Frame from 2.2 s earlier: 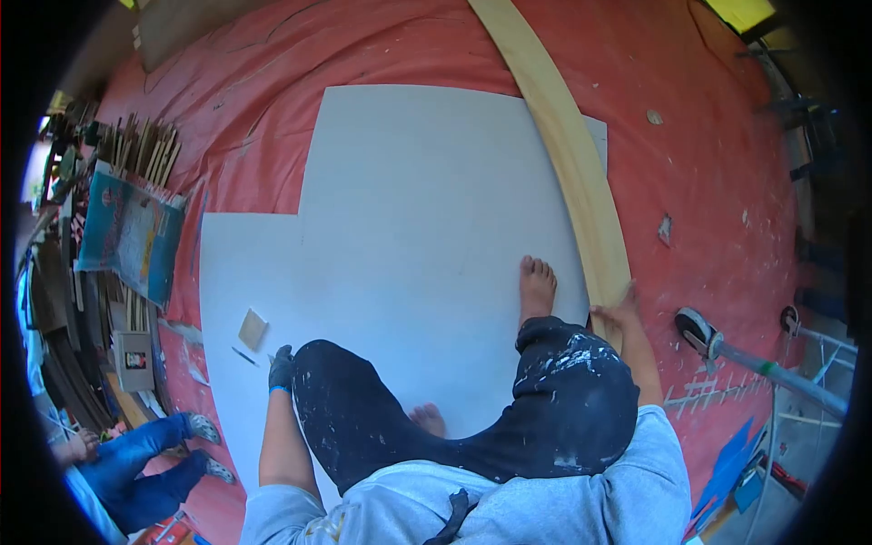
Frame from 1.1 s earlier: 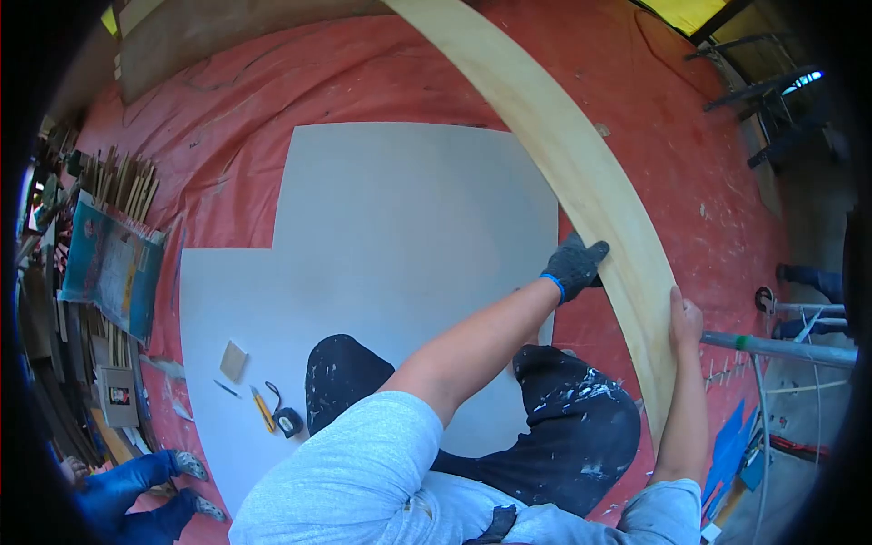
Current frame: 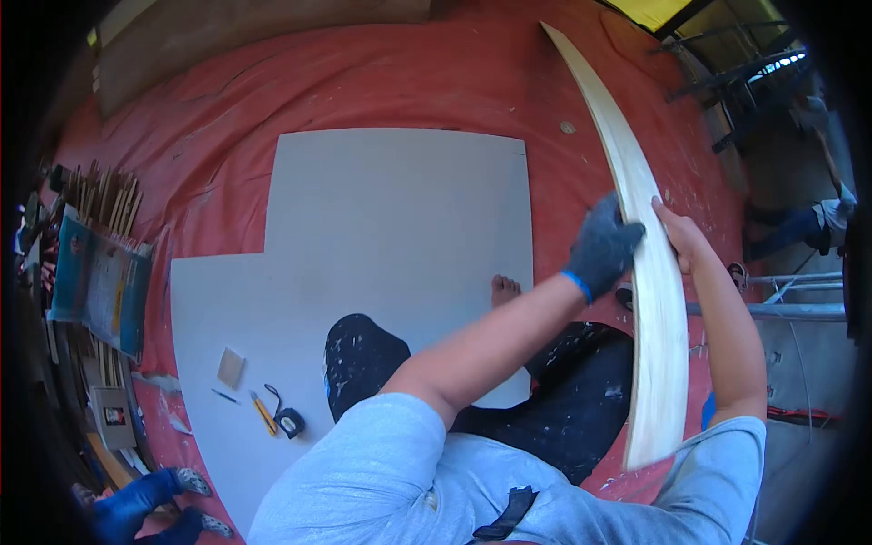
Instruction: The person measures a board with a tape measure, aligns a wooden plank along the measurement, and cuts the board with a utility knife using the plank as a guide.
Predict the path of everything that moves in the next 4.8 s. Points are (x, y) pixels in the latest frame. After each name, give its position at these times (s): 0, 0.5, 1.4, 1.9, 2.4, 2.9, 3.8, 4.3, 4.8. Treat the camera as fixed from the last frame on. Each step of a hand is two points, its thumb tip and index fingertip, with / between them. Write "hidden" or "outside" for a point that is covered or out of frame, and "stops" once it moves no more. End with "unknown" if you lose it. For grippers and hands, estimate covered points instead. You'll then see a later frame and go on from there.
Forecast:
long wooden plank: (638, 198) (486, 171) (456, 188) (466, 196) (424, 197) (406, 203) (428, 225) (431, 239) (439, 243)
left hand: (636, 219)/(635, 199) (463, 219)/(447, 192) (423, 307)/(410, 290) (438, 322)/(429, 320) (389, 257)/(381, 259) (358, 284)/(355, 300) (398, 360)/(389, 376) (404, 372)/(393, 381) (420, 376)/(402, 375)
right hand: (648, 192)/(642, 219) (504, 188)/(526, 202) (460, 263)/(478, 274) (471, 269)/(490, 274) (430, 231)/(449, 239) (432, 166)/(450, 171) (450, 204)/(452, 211) (454, 217)/(460, 223) (457, 223)/(463, 238)

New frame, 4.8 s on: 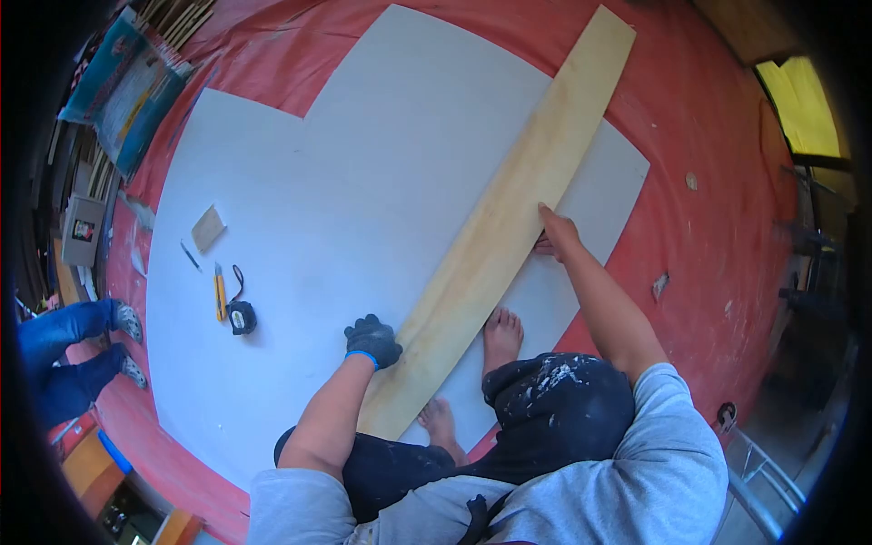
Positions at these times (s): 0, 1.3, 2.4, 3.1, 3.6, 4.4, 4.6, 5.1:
left hand: (404, 349)/(385, 334) (427, 313)/(414, 279) (427, 319)/(418, 291) (424, 303)/(418, 298) (421, 306)/(421, 303) stops
right hand: (541, 206)/(536, 225) (517, 199)/(554, 187) (499, 214)/(519, 169) (528, 218)/(504, 163) (525, 216)/(504, 163) (541, 154)/(588, 160) (538, 159)/(592, 162) (547, 161)/(591, 169)

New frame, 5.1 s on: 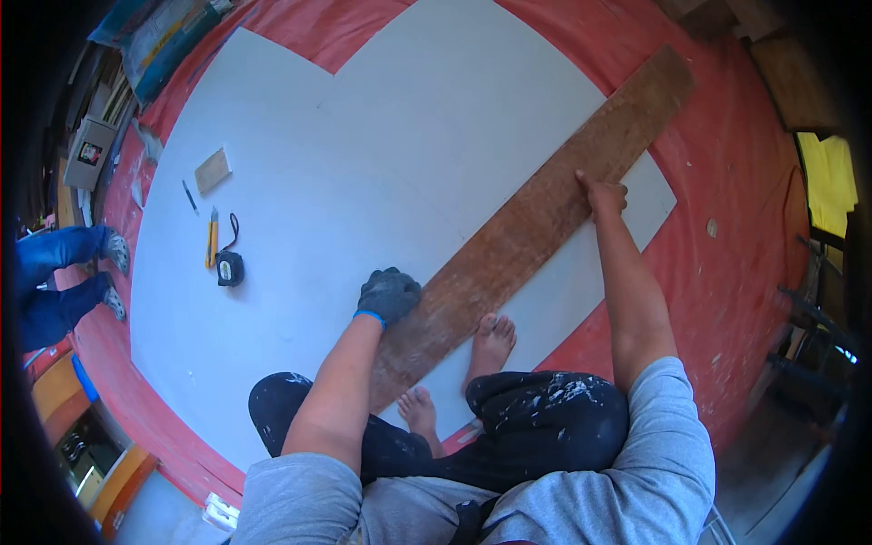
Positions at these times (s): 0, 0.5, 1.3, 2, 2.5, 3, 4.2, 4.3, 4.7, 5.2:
long wooden plank: (529, 229) (527, 229) (528, 226) (532, 224) (535, 223) (534, 226) (516, 240) (517, 237) (513, 242) (511, 242)
left hand: (414, 297)/(414, 295) (414, 297)/(414, 295) (414, 296)/(415, 295) (415, 296)/(414, 295) (415, 296)/(415, 295) (415, 296)/(413, 294) (452, 350)/(444, 300) stops
right hand: (577, 173)/(618, 192) (571, 173)/(590, 145) (553, 139)/(561, 133) (557, 137)/(565, 134) (577, 131)/(624, 145) (576, 130)/(616, 146) (572, 127)/(606, 138) (570, 128)/(601, 139) stops

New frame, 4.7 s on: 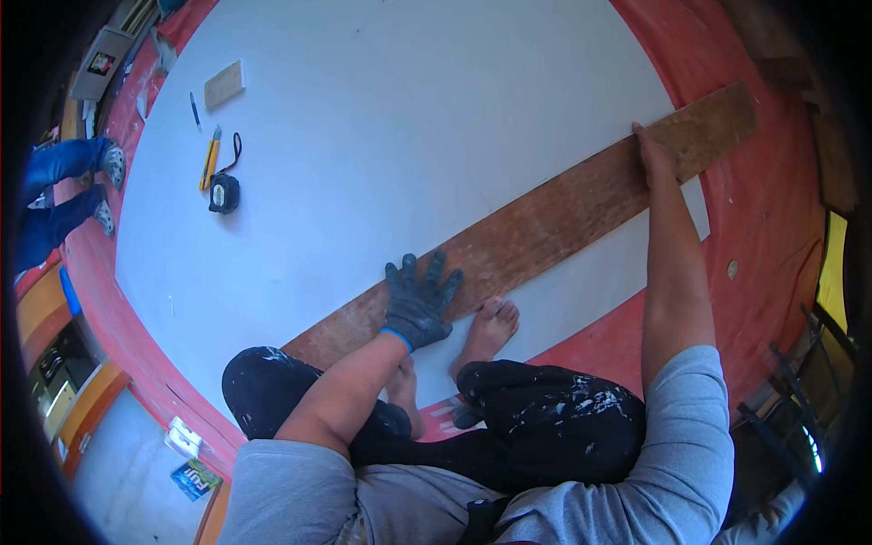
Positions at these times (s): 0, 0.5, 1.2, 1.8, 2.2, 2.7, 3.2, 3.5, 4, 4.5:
long wooden plank: (542, 228) (541, 227) (564, 218) (562, 218) (562, 217) (545, 226) (513, 245) (530, 235) (590, 196) (630, 172)
yellow utility knife: (210, 159) (210, 159) (210, 159) (210, 159) (210, 159) (210, 159) (210, 159) (210, 159) (246, 110) (618, 130)
right hand: (632, 124)/(656, 145) (632, 123)/(656, 142) (633, 127)/(654, 147) (634, 127)/(666, 156) (634, 127)/(668, 154) (628, 125)/(676, 154) (561, 219)/(615, 158) (560, 221)/(615, 159) (564, 192)/(617, 164) (580, 177)/(620, 171)

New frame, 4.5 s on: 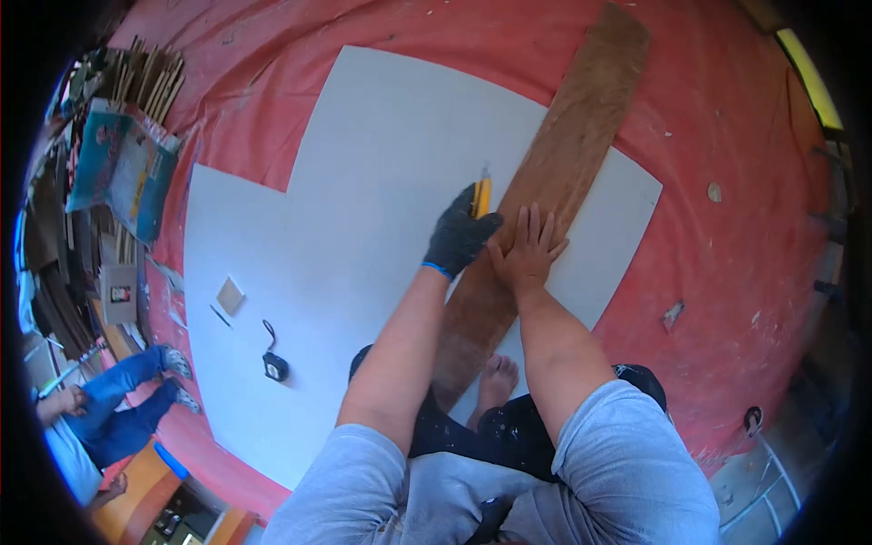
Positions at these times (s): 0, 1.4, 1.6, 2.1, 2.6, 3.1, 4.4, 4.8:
long wooden plank: (534, 204) (539, 210) (535, 212) (529, 227) (527, 228) (525, 228) hidden (536, 212)
yellow utility knife: (482, 198) (530, 148) (510, 185) (461, 272) (435, 319) (436, 310) (542, 114) (535, 133)
left hand: (496, 210)/(472, 189) (523, 166)/(516, 156) (504, 203)/(497, 192) (455, 288)/(450, 271) (430, 334)/(425, 315) (433, 318)/(429, 300) (537, 129)/(532, 117) (527, 152)/(525, 142)

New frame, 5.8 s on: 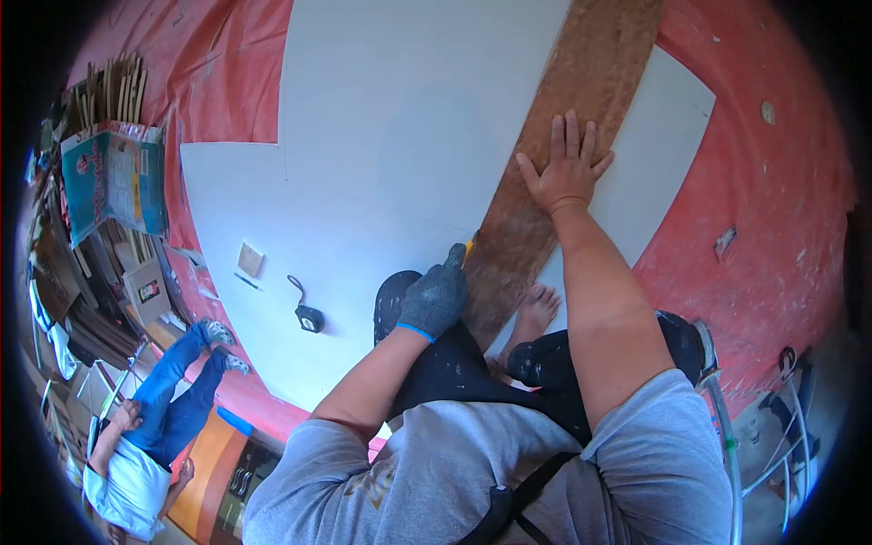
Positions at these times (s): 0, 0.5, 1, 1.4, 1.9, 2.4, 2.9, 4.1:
long wooden plank: hidden hidden hidden (565, 132) (575, 115) (570, 124) (567, 137) hidden
yellow utility knife: (467, 251) (467, 250) (467, 251) (461, 232) (558, 11) (551, 55) (471, 240) (556, 11)
left hand: (460, 276)/(455, 247) (460, 280)/(454, 251) (460, 282)/(455, 251) (460, 254)/(450, 217) (553, 34)/(545, 6) (539, 84)/(537, 64) (462, 273)/(457, 239) (553, 31)/(541, 5)

